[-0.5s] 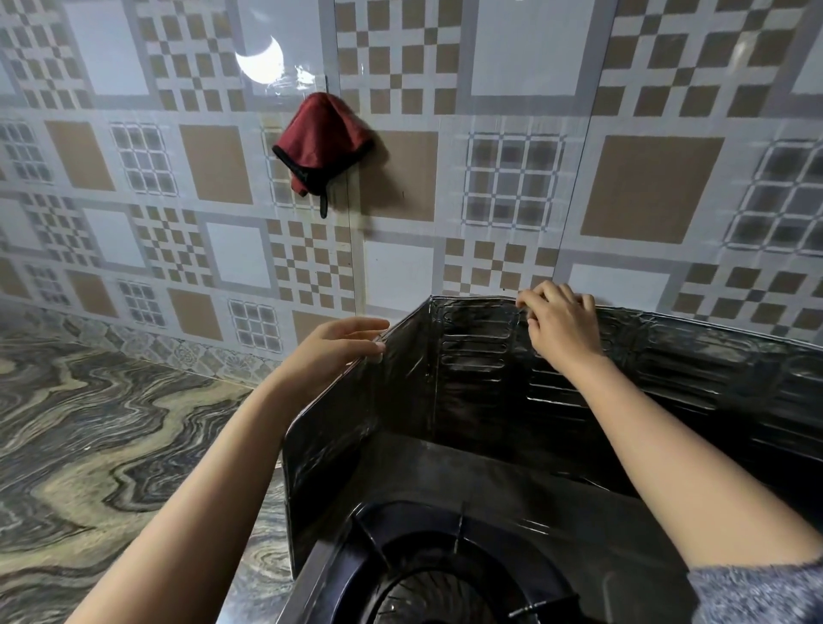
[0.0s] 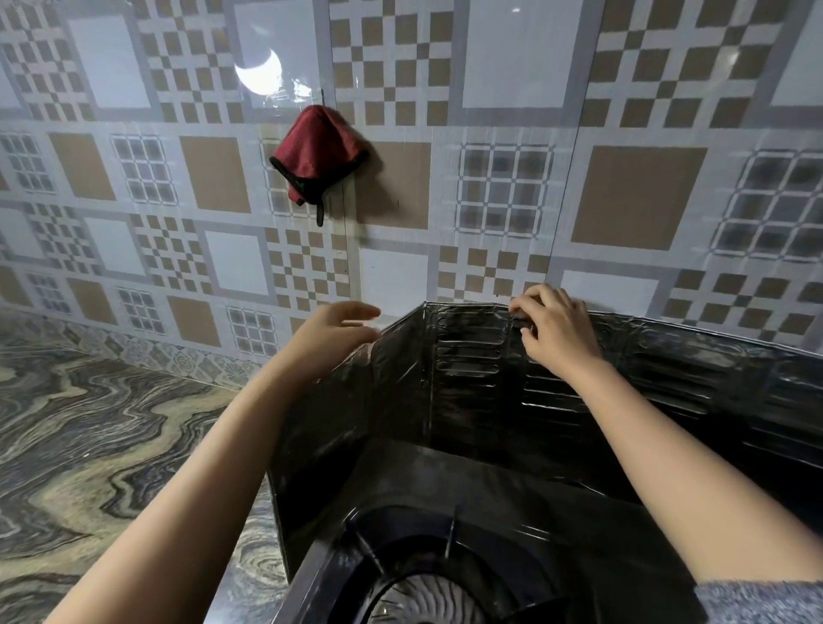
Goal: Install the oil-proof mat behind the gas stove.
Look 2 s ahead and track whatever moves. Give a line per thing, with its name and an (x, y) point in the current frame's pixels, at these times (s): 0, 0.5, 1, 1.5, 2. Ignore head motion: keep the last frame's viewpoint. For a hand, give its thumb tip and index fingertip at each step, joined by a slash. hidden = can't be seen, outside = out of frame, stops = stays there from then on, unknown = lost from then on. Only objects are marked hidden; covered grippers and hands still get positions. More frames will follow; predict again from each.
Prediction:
left hand: (380, 329)/(385, 308) (624, 318)/(621, 294) (670, 333)/(684, 321) (682, 331)/(692, 330) (684, 335)/(696, 332)
right hand: (525, 331)/(514, 308) (757, 340)/(742, 313) outside/(812, 357) outside/(811, 354) outside/(818, 353)

